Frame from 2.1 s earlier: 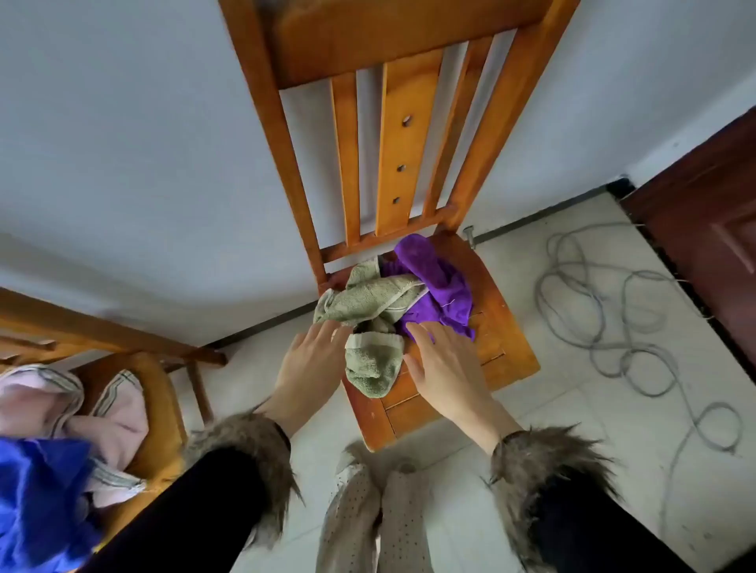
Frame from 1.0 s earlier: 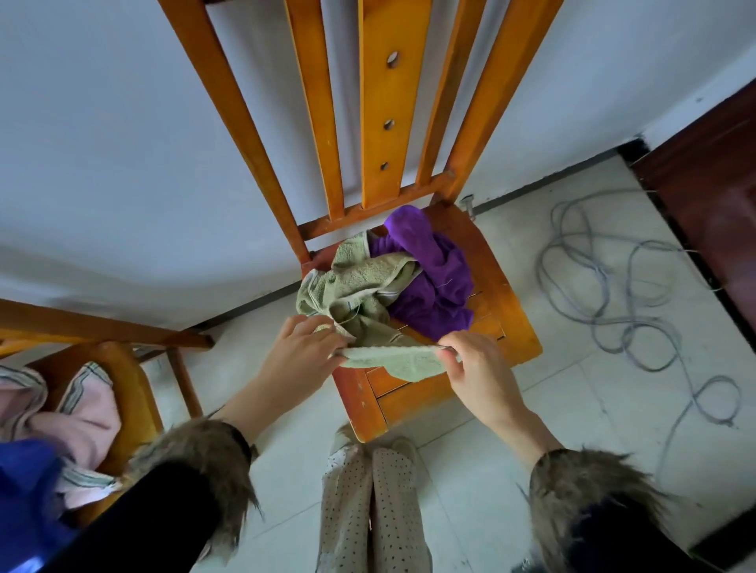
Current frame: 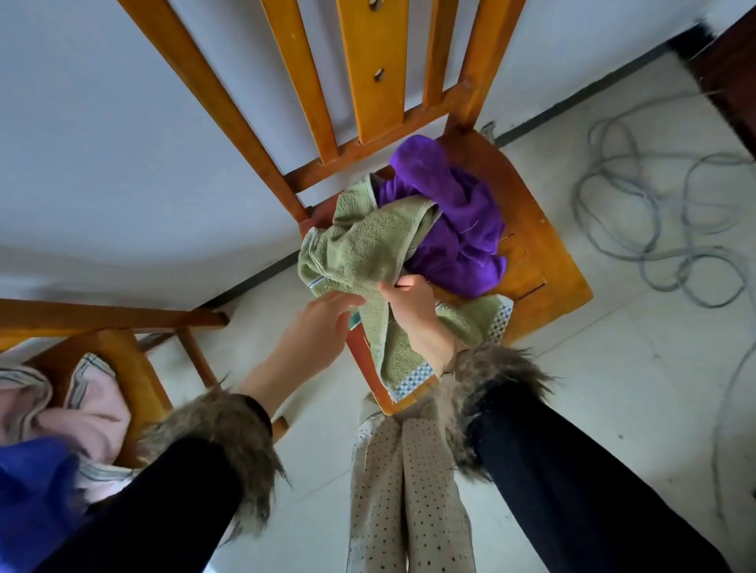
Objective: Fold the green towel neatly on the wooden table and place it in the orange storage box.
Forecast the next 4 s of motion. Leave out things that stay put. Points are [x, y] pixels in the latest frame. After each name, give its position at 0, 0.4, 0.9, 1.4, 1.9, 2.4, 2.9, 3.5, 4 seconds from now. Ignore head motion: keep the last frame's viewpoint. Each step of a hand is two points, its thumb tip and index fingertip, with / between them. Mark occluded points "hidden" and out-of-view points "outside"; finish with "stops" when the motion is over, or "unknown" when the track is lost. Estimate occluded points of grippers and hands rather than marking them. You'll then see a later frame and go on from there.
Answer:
green striped towel: [378, 278] [414, 272] [608, 364] hidden hidden hidden hidden hidden hidden
left hand: [343, 304]/[363, 294] [400, 256]/[427, 224] [571, 277]/[552, 253] unknown
right hand: [380, 281]/[389, 282] [451, 298]/[443, 295] outside/[733, 227] unknown

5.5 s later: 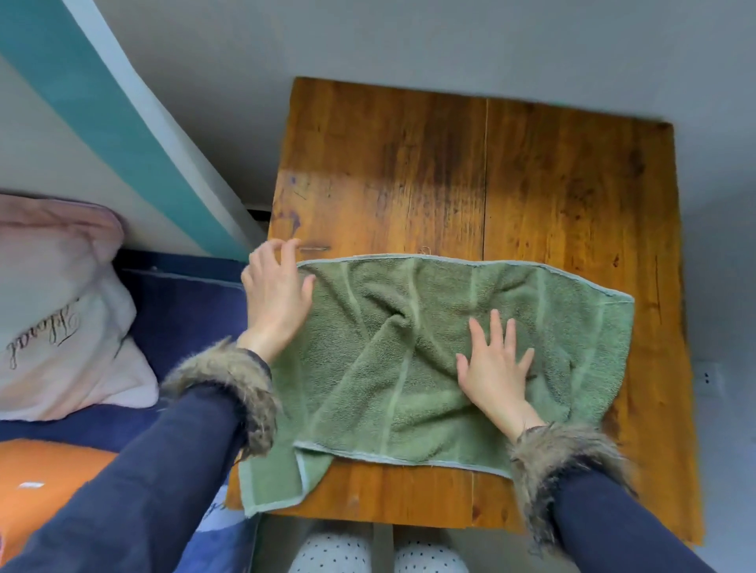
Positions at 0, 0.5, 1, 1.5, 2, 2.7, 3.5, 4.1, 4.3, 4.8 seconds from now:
green striped towel: [431, 366] [420, 349] [421, 349] [421, 361] [479, 356] [507, 360] [576, 394] [641, 397] [633, 399] [565, 404]
left hand: [310, 273]/[293, 240] [340, 321]/[329, 264] [385, 355]/[376, 309] [532, 446]/[537, 396] [563, 437]/[574, 386] [583, 432]/[613, 390] [713, 412]/[719, 401] outside outside [631, 268]/[630, 269]
right hand: [460, 352]/[472, 312] [423, 379]/[446, 298] [461, 343]/[479, 302] [592, 395]/[604, 361] [654, 383]/[661, 341] [689, 427]/[687, 438] [733, 438]/[725, 443] outside outside [702, 428]/[702, 441]

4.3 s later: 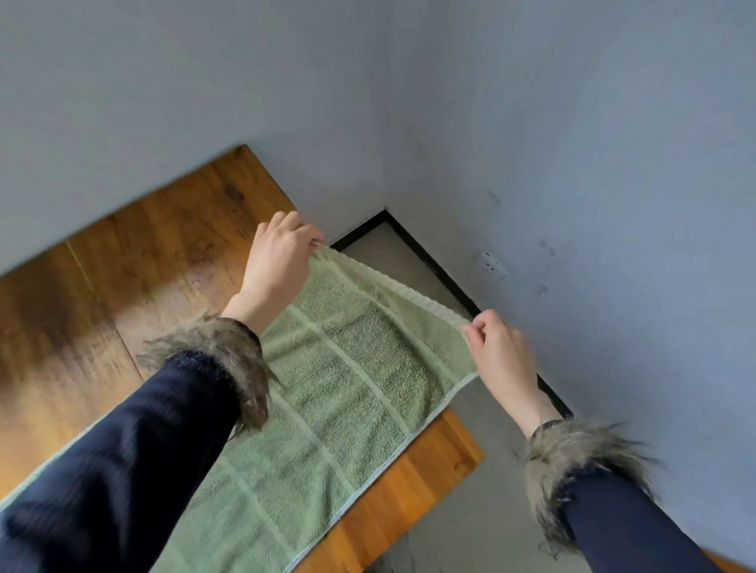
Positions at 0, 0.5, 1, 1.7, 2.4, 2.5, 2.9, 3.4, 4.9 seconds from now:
green striped towel: [295, 419] [191, 506] outside [125, 552] outside outside outside outside outside
left hand: [306, 237]/[318, 238] [174, 336]/[181, 334] outside outside [32, 556]/[36, 508] [45, 572]/[32, 549] outside outside outside
right hand: [466, 323]/[475, 333] [325, 417]/[341, 423] outside outside/[124, 503] [120, 482]/[140, 474] [116, 439]/[122, 419] [118, 422]/[130, 411] [36, 425]/[53, 415] [57, 421]/[60, 423]

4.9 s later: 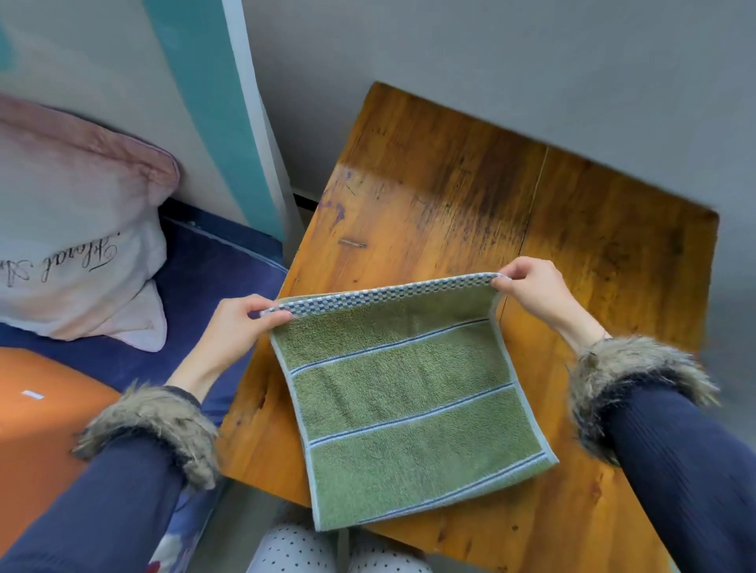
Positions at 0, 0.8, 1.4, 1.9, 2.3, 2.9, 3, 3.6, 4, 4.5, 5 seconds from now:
green striped towel: [408, 396] [564, 301] [590, 369] [693, 199] [568, 328] [483, 413] [481, 400] [461, 368] [461, 367] [456, 374] [461, 374]
left hand: [290, 312]/[290, 313] [358, 115]/[368, 110] [405, 133]/[440, 97] outside [378, 290]/[385, 306] [377, 354]/[379, 357] [383, 327]/[384, 330] [394, 274]/[387, 267] [366, 342]/[354, 343] [353, 374]/[348, 354] [427, 391]/[433, 353]
right hand: [492, 278]/[494, 282] outside outside outside [747, 426]/[727, 421] [613, 441]/[606, 441] [614, 409]/[605, 407] [570, 346]/[569, 345] [555, 416]/[545, 424] [556, 433]/[552, 447] [479, 402]/[492, 370]

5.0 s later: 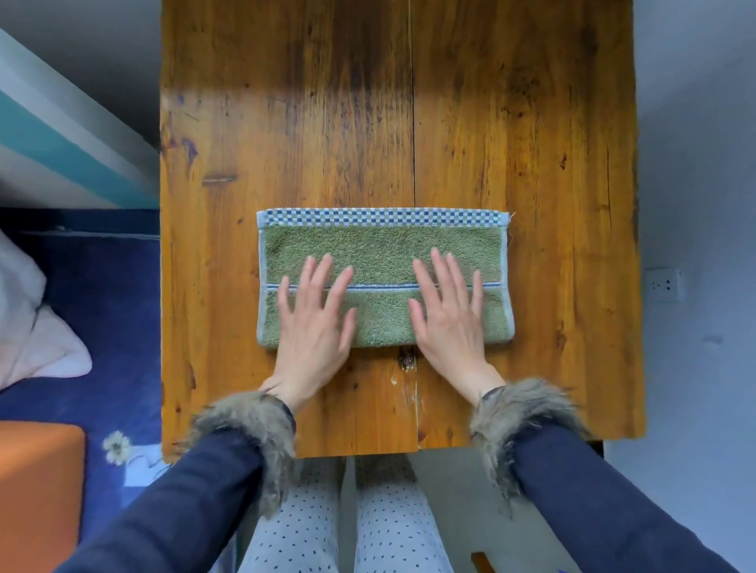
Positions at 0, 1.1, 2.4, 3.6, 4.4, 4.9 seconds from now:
green striped towel: [384, 279] [387, 279] [387, 281] [457, 278] [452, 276] [446, 278]
left hand: [353, 309]/[346, 268] [302, 267]/[298, 235] [278, 287]/[278, 268] [490, 275]/[500, 260] [447, 277]/[432, 237] [454, 287]/[449, 246]
right hand: [412, 300]/[419, 263] [392, 276]/[409, 231] [351, 292]/[364, 247] [520, 280]/[504, 279] [504, 250]/[495, 261] [497, 301]/[509, 281]

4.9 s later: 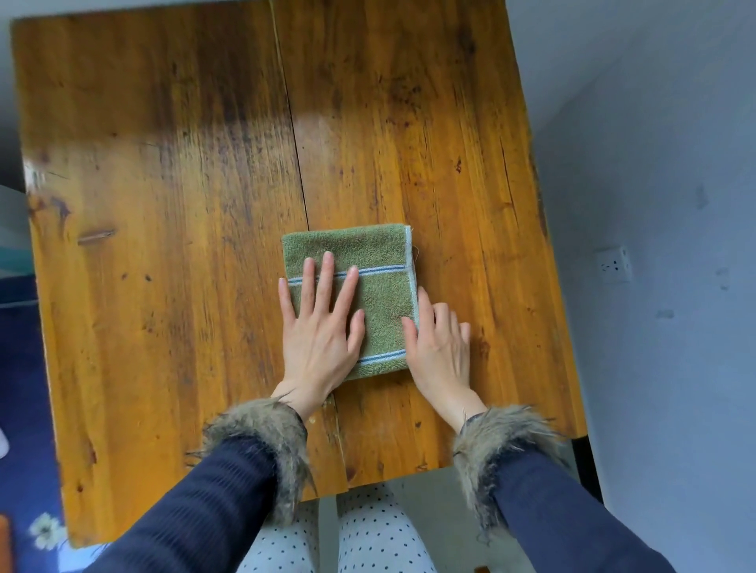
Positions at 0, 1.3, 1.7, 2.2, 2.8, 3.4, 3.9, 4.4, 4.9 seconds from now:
green striped towel: [351, 301] [356, 303] [357, 309] [317, 332] outside outside outside outside outside
left hand: [358, 311]/[348, 268] [295, 294]/[272, 276] [316, 306]/[285, 277] [266, 338]/[240, 305] outside outside outside outside outside
right hand: [406, 318]/[421, 293] [402, 278]/[421, 271] [389, 274]/[396, 295] [355, 301]/[355, 293] outside outside outside outside outside

